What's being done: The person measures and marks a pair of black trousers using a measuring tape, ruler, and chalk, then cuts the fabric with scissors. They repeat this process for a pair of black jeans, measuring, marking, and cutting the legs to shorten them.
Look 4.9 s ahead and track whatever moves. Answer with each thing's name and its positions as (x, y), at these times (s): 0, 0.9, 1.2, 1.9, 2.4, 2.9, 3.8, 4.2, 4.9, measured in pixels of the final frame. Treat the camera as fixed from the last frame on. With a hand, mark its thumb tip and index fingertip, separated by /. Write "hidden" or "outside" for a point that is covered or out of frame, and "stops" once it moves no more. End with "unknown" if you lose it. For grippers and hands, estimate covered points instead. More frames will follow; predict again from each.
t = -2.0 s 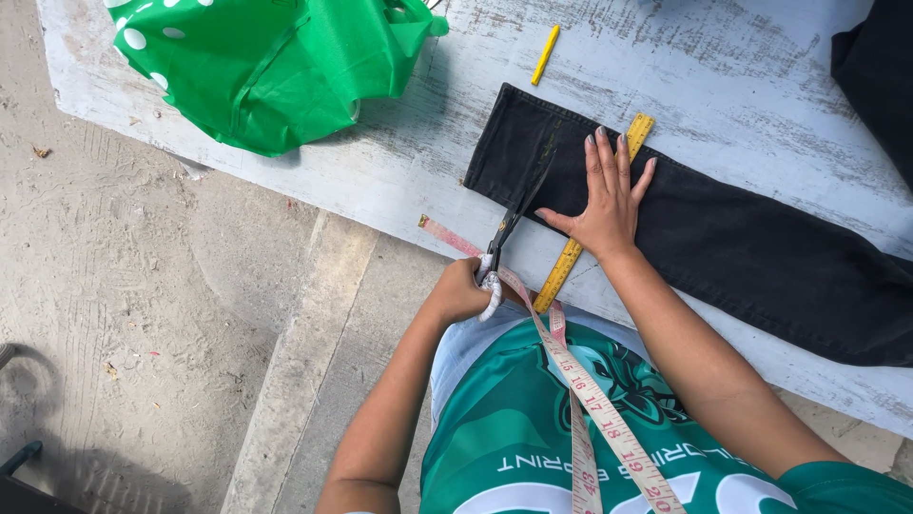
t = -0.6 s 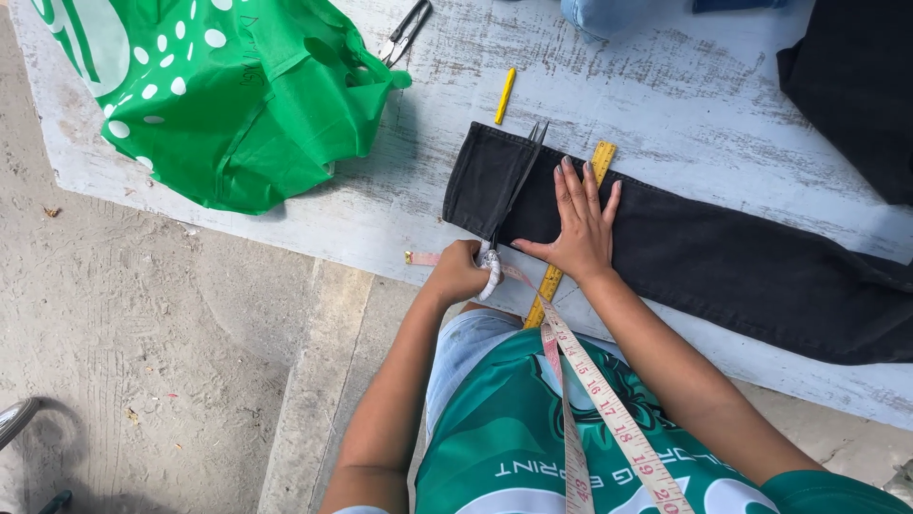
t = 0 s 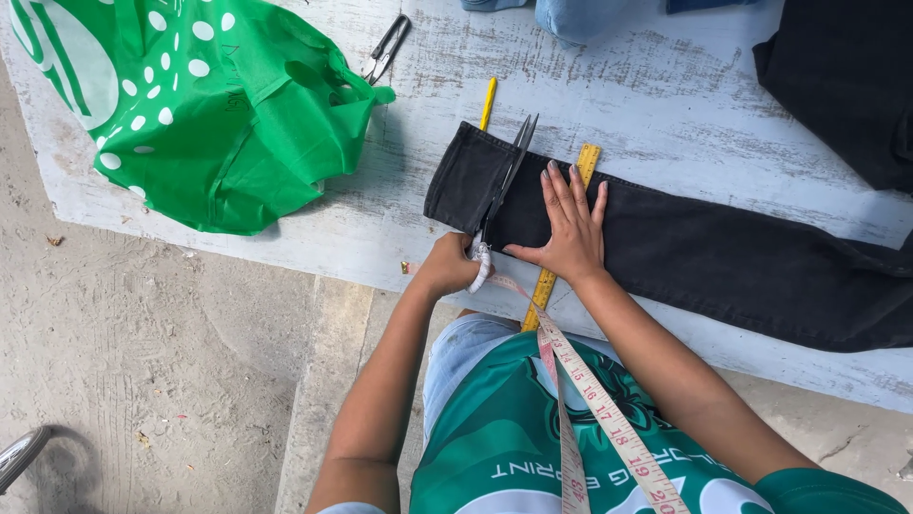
black jeans: (762, 268) (830, 276) (906, 290) outside outside outside outside outside outside
scissors with white-wrapped handles: (492, 211) (392, 159) (370, 160) (372, 171) stops
yellow ruler: (559, 243) (559, 243) (559, 243) (354, 95) (390, 100) stops
left hand: (488, 260)/(484, 260) (418, 221)/(403, 218) (388, 197)/(364, 187) (417, 70)/(440, 34) (682, 265)/(630, 259) (595, 301)/(610, 300) (544, 178)/(561, 183) (577, 225)/(587, 220) (567, 214)/(563, 215)

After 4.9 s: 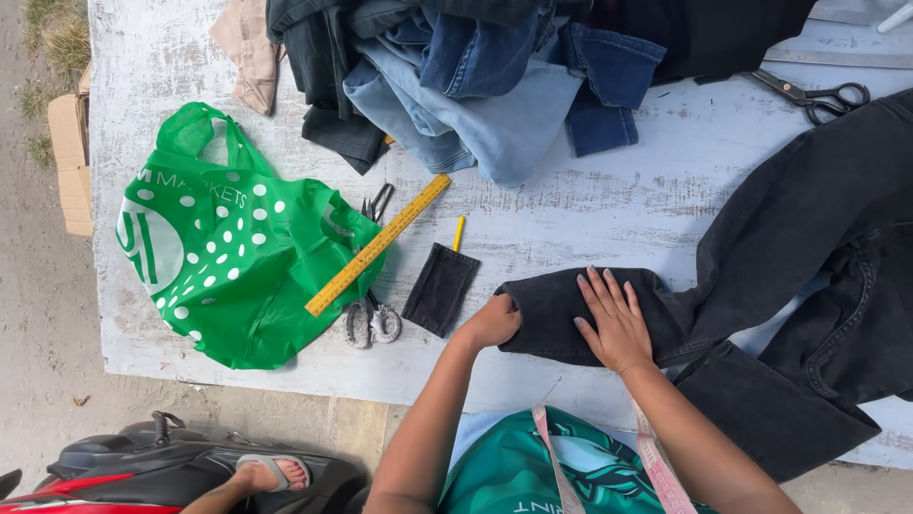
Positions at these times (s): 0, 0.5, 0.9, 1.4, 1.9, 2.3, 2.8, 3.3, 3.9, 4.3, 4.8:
black jeans: (792, 250) (765, 251) (762, 258) (773, 266) (792, 283) (805, 295) (802, 301) (797, 298) (805, 301) stops
left hand: (534, 312)/(533, 313) (446, 309)/(445, 314) (458, 297)/(463, 302) (450, 303)/(464, 331) (481, 321)/(463, 303) (506, 295)/(499, 283) (506, 260)/(509, 276) (496, 268)/(495, 280) (511, 267)/(515, 252) (554, 274)/(543, 279) (574, 283)/(572, 289)
right hand: (574, 317)/(577, 276) (573, 313)/(576, 275) (569, 315)/(574, 275) (594, 304)/(601, 266) (660, 303)/(681, 264) (601, 326)/(618, 283) (573, 350)/(579, 345) (586, 334)/(594, 307) (643, 295)/(653, 270) (617, 288)/(616, 281) (619, 299)/(621, 296)

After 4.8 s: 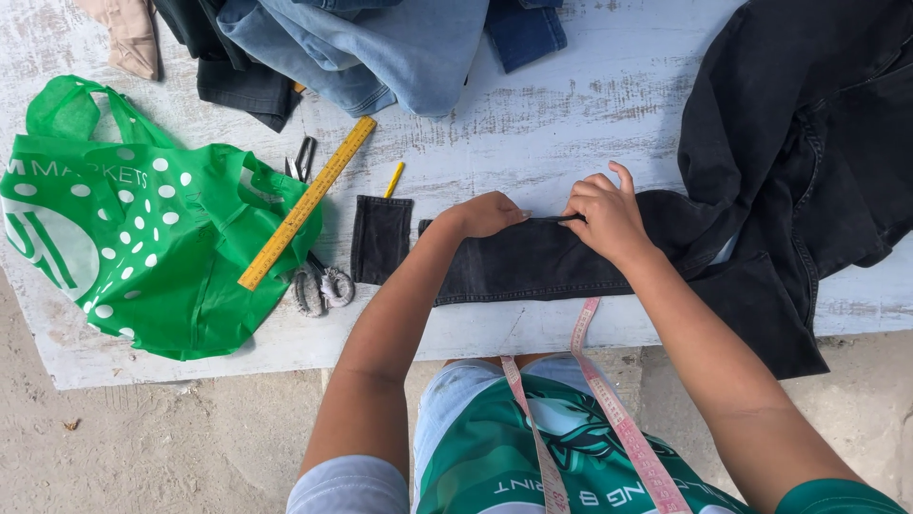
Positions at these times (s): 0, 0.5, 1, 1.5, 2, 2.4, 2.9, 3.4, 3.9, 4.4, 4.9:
black jeans: (749, 186) (749, 173) (756, 166) (746, 179) (742, 191) (746, 198) (736, 207) (741, 200) stops
black denim cuff piece: (381, 240) (381, 240) (381, 240) (381, 240) (381, 240) (381, 240) (378, 242) (391, 250) (440, 259) (435, 273) (447, 269)
left hand: (520, 215)/(520, 223) (529, 218)/(529, 218) (524, 190)/(525, 195) (565, 200)/(563, 206) (553, 182)/(556, 181) (479, 242)/(484, 222) (433, 249)/(433, 217) (383, 231)/(370, 217) (418, 311)/(414, 283) (409, 284)/(415, 274) (416, 297)/(411, 300)
right hand: (567, 223)/(568, 220) (548, 294)/(553, 286) (571, 295)/(575, 291) (581, 272)/(590, 272) (592, 274)/(601, 273) (523, 252)/(524, 220) (509, 251)/(525, 206) (431, 270)/(433, 216) (497, 219)/(488, 208) (442, 235)/(424, 251) (463, 245)/(459, 239)

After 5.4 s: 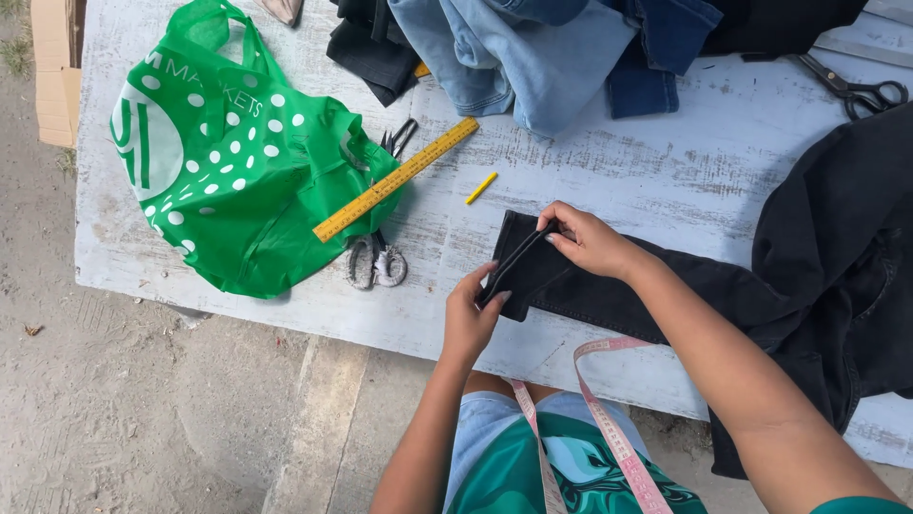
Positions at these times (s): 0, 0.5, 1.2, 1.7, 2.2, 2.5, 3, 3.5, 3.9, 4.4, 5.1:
yellow marking crayon: (481, 188) (481, 188) (481, 188) (481, 188) (481, 188) (481, 188) (481, 188) (481, 188) (481, 188) (490, 183) (550, 209)
black denim cuff piece: (524, 268) (518, 266) (518, 254) (517, 255) (514, 253) (509, 255) (515, 253) (520, 255) (517, 254) stops
left hand: (505, 293)/(491, 261) (503, 289)/(498, 288) (490, 281)/(490, 283) (488, 280)/(490, 292) (486, 280)/(486, 298) (486, 279)/(484, 297) (485, 284)/(484, 299) (509, 219)/(512, 210) (539, 211)/(542, 199) (483, 194)/(473, 183) (544, 209)/(551, 207)
right hand: (550, 240)/(541, 234) (518, 222)/(505, 212) (512, 212)/(507, 201) (509, 211)/(507, 199) (509, 210)/(508, 201) (509, 211)/(509, 211) (498, 239)/(505, 208) (495, 246)/(507, 216) (494, 246)/(507, 219) (488, 241)/(511, 208) (486, 245)/(506, 215)

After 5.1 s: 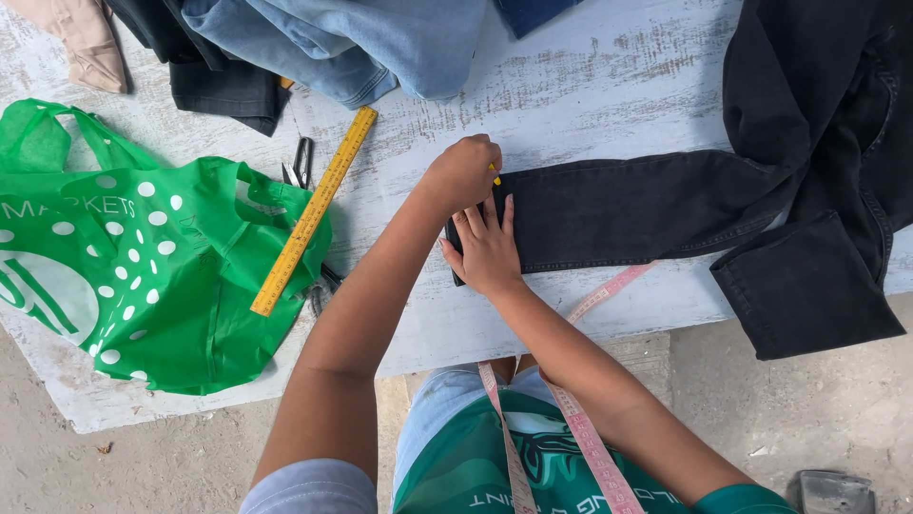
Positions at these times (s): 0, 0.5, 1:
yellow marking crayon: (494, 173) (450, 198) (395, 229)
left hand: (488, 174)/(495, 168) (490, 165)/(496, 162) (408, 226)/(407, 223)

